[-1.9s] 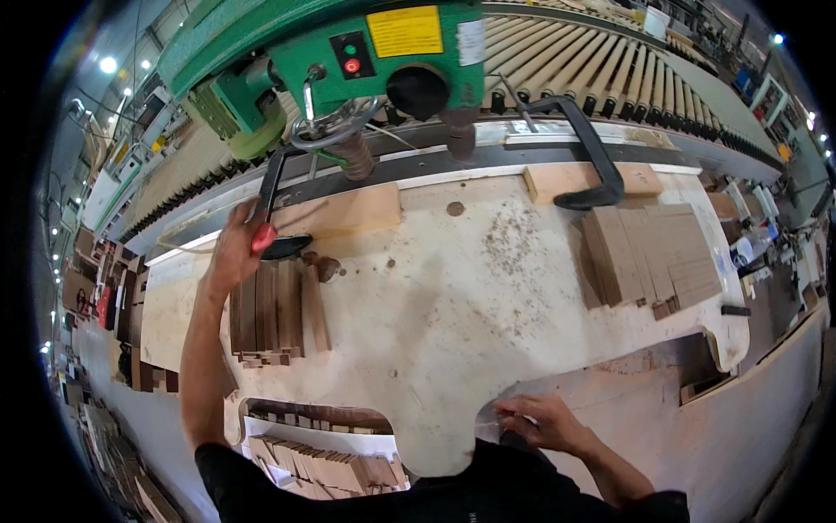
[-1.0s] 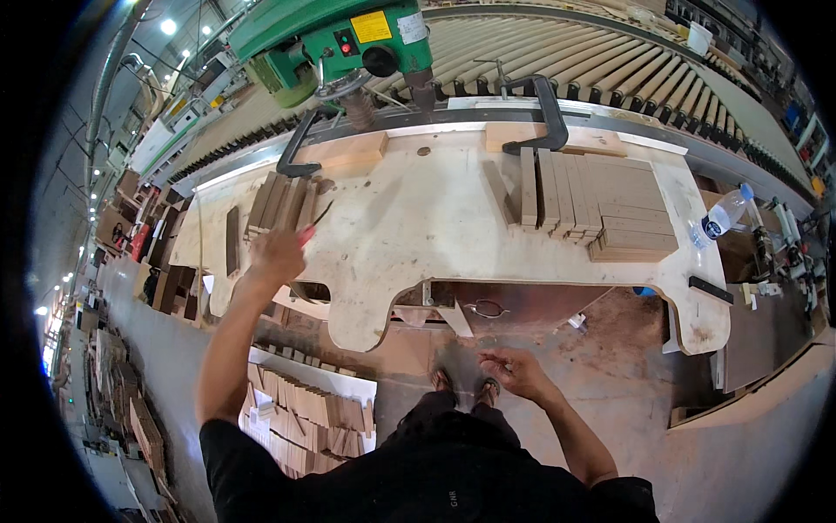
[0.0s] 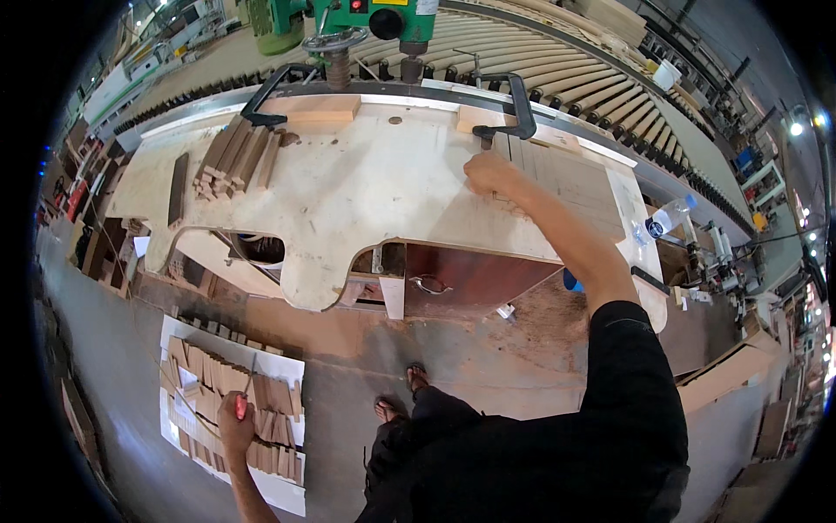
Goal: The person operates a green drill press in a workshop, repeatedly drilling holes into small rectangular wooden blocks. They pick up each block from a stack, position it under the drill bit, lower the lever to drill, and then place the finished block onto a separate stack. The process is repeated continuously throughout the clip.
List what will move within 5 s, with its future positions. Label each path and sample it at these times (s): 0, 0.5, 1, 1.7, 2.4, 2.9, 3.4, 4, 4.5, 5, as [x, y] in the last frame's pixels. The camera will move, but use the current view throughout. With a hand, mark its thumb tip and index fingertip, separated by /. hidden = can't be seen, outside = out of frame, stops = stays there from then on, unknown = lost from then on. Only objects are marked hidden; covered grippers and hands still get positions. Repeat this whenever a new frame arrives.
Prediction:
red air blow gun: [242, 407] [301, 410] [315, 366] [215, 65] [325, 90] [257, 70] [291, 84] [276, 79] stops
small wooden block: [268, 160] [268, 160] [268, 160] [268, 160] [268, 160] [268, 160] [268, 160] [268, 160] [302, 149] [405, 126]
left hand: [248, 408]/[244, 401] [298, 410]/[294, 397] [329, 367]/[314, 352] [229, 75]/[231, 54] [314, 98]/[312, 92] [259, 82]/[261, 70] [284, 94]/[291, 81] [261, 111]/[254, 109] [300, 159]/[298, 159] [403, 130]/[406, 128]
right hand: [483, 184]/[480, 180] [445, 194]/[445, 186] [352, 311]/[347, 308] [408, 257]/[402, 250] [497, 167]/[508, 142] [503, 167]/[513, 143] [503, 167]/[516, 143] [505, 144]/[512, 121] [498, 56]/[501, 50] outside

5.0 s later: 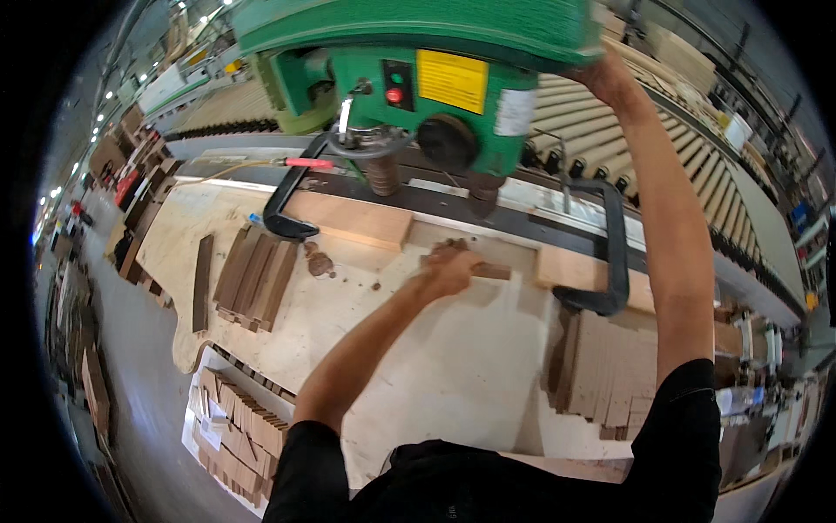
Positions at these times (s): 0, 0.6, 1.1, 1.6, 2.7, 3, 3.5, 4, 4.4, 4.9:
drill press feed lever: hidden hidden [569, 77] [530, 160] [580, 110] [557, 142] [514, 169] [582, 104] [535, 97] hidden
small wooden block: [470, 268] [458, 241] [442, 237] [453, 234] [494, 244] [496, 246] [498, 248] [492, 267] [523, 353] [505, 338]
left hand: [467, 268]/[471, 261] [462, 271]/[445, 239] [456, 261]/[436, 231] [457, 261]/[437, 230] [454, 240]/[451, 230] [459, 241]/[455, 237] [460, 241]/[457, 239] [457, 277]/[452, 264] [503, 391]/[490, 382] [536, 391]/[544, 357]
right hand: [577, 25]/[552, 32] outside [607, 60]/[595, 58] [531, 173]/[535, 166] [610, 119]/[609, 113] [573, 164]/[579, 154] [497, 171]/[508, 159] [613, 110]/[608, 105] [609, 104]/[605, 108] [607, 104]/[601, 103]

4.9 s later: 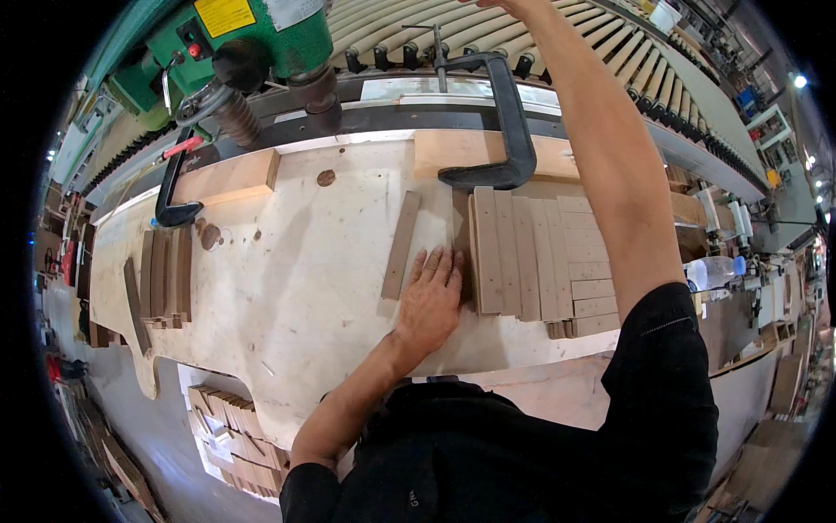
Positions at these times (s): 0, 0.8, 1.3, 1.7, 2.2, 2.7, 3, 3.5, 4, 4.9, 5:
small wooden block: [401, 245] [401, 245] [407, 240] [450, 250] [469, 265] stops
small wooden block: hidden hidden hidden hidden hidden [180, 266] [198, 243] [344, 175] [321, 166] [327, 158] [328, 155]
left hand: [457, 296]/[454, 255] [456, 319]/[451, 287] [416, 264]/[399, 243] [458, 274]/[449, 254] [211, 255]/[194, 248] [185, 269]/[181, 265] [198, 256]/[188, 243] [356, 187]/[353, 165] [319, 182]/[326, 167] [319, 166]/[319, 159] [319, 165]/[320, 160]
right hand: outside outside outside outside outside outside outside outside outside [368, 79]/[376, 61] [370, 80]/[378, 63]

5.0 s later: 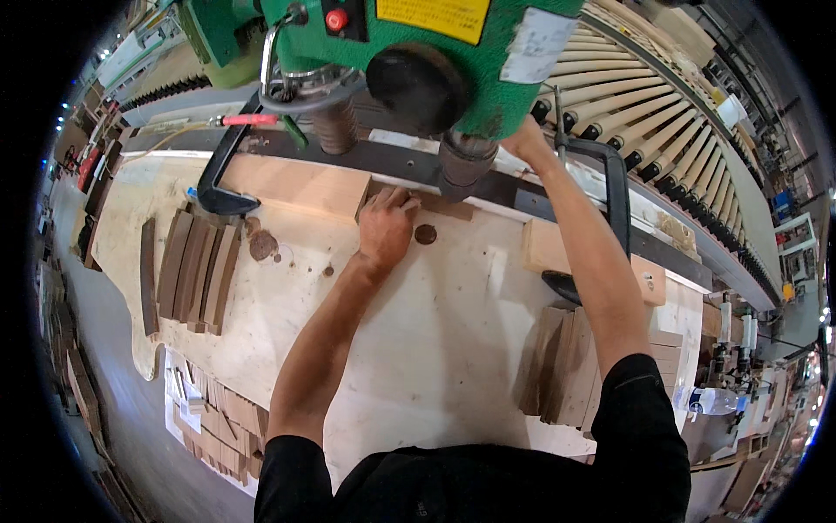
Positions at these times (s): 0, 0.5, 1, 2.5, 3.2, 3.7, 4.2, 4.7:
drill press feed lever: [601, 41] [608, 32] [594, 52] hidden [588, 63] [585, 62] [595, 81] [595, 82]
small wooden block: [423, 201] [447, 206] [474, 214] [505, 341] [542, 364] [542, 364] hidden hidden
small wooden block: hidden hidden hidden hidden [221, 285] [246, 271] [445, 259] [429, 206]
left hand: [413, 212]/[415, 206] [430, 212]/[426, 205] [428, 210]/[424, 209] [486, 385]/[474, 374] [271, 310]/[260, 295] [237, 313]/[233, 291] [427, 261]/[435, 237] [455, 248]/[431, 213]
right hand: [482, 128]/[492, 110] [636, 43]/[635, 29] [626, 71]/[628, 56] [629, 65]/[621, 71] [630, 79]/[623, 79] [630, 85]/[621, 86] [631, 92]/[622, 86] [624, 101]/[629, 89]

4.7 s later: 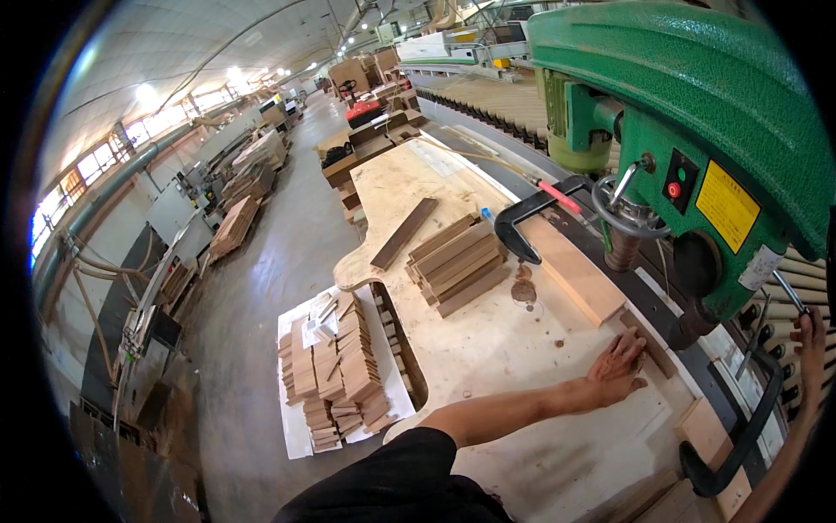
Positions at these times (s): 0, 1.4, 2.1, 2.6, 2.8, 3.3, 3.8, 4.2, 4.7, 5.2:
drill press feed lever: [793, 297] [775, 295] [740, 297] [718, 293] [757, 293] [783, 278] [727, 288] [718, 269] [783, 260] [791, 267]
small wooden block: [647, 344] [646, 342] [645, 338] [644, 338] [641, 336] [669, 369] [669, 374] [668, 368] [633, 406] [635, 506]
left hand: [641, 387]/[643, 351] [636, 374]/[644, 342] [629, 364]/[636, 335] [629, 361]/[637, 335] [636, 364]/[644, 338] [637, 342]/[640, 335] [641, 349]/[644, 341] [644, 345]/[647, 340] [600, 408]/[604, 398] outside/[602, 513]
right hand: [804, 320]/[812, 310] [782, 328]/[789, 322] [731, 322]/[744, 311] [710, 302]/[723, 295] [759, 328]/[766, 324] [794, 312]/[804, 297] [717, 315]/[729, 310] [714, 305]/[723, 304] [805, 291]/[807, 281] [801, 280]/[801, 271]

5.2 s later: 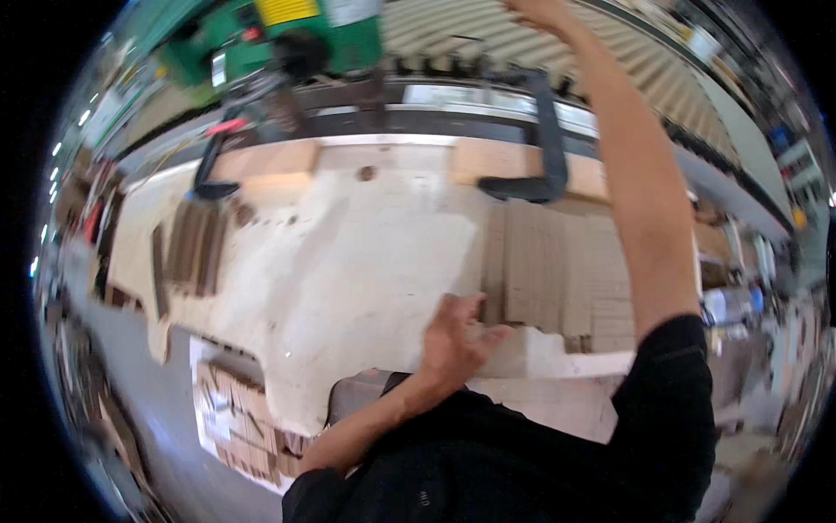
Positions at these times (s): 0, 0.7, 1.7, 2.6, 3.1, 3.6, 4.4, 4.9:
drill press feed lever: outside outside [467, 5] [503, 19] [492, 63] [445, 63] [462, 19] [452, 3]
small wooden block: hidden [180, 248] [376, 186] [363, 156] [374, 155] [361, 156] [367, 156] [410, 159]
left hand: [490, 326]/[471, 299] [184, 257]/[180, 259] [363, 196]/[371, 182] [386, 183]/[357, 154] [386, 182]/[362, 154] [376, 185]/[349, 154] [366, 177]/[350, 156] [366, 165]/[365, 159]
right hand: outside [516, 3]/outside [504, 14]/[510, 6] [527, 25]/[535, 15] [497, 75]/[502, 62] [446, 83]/[455, 69] [497, 38]/[497, 28] [487, 5]/[496, 2]

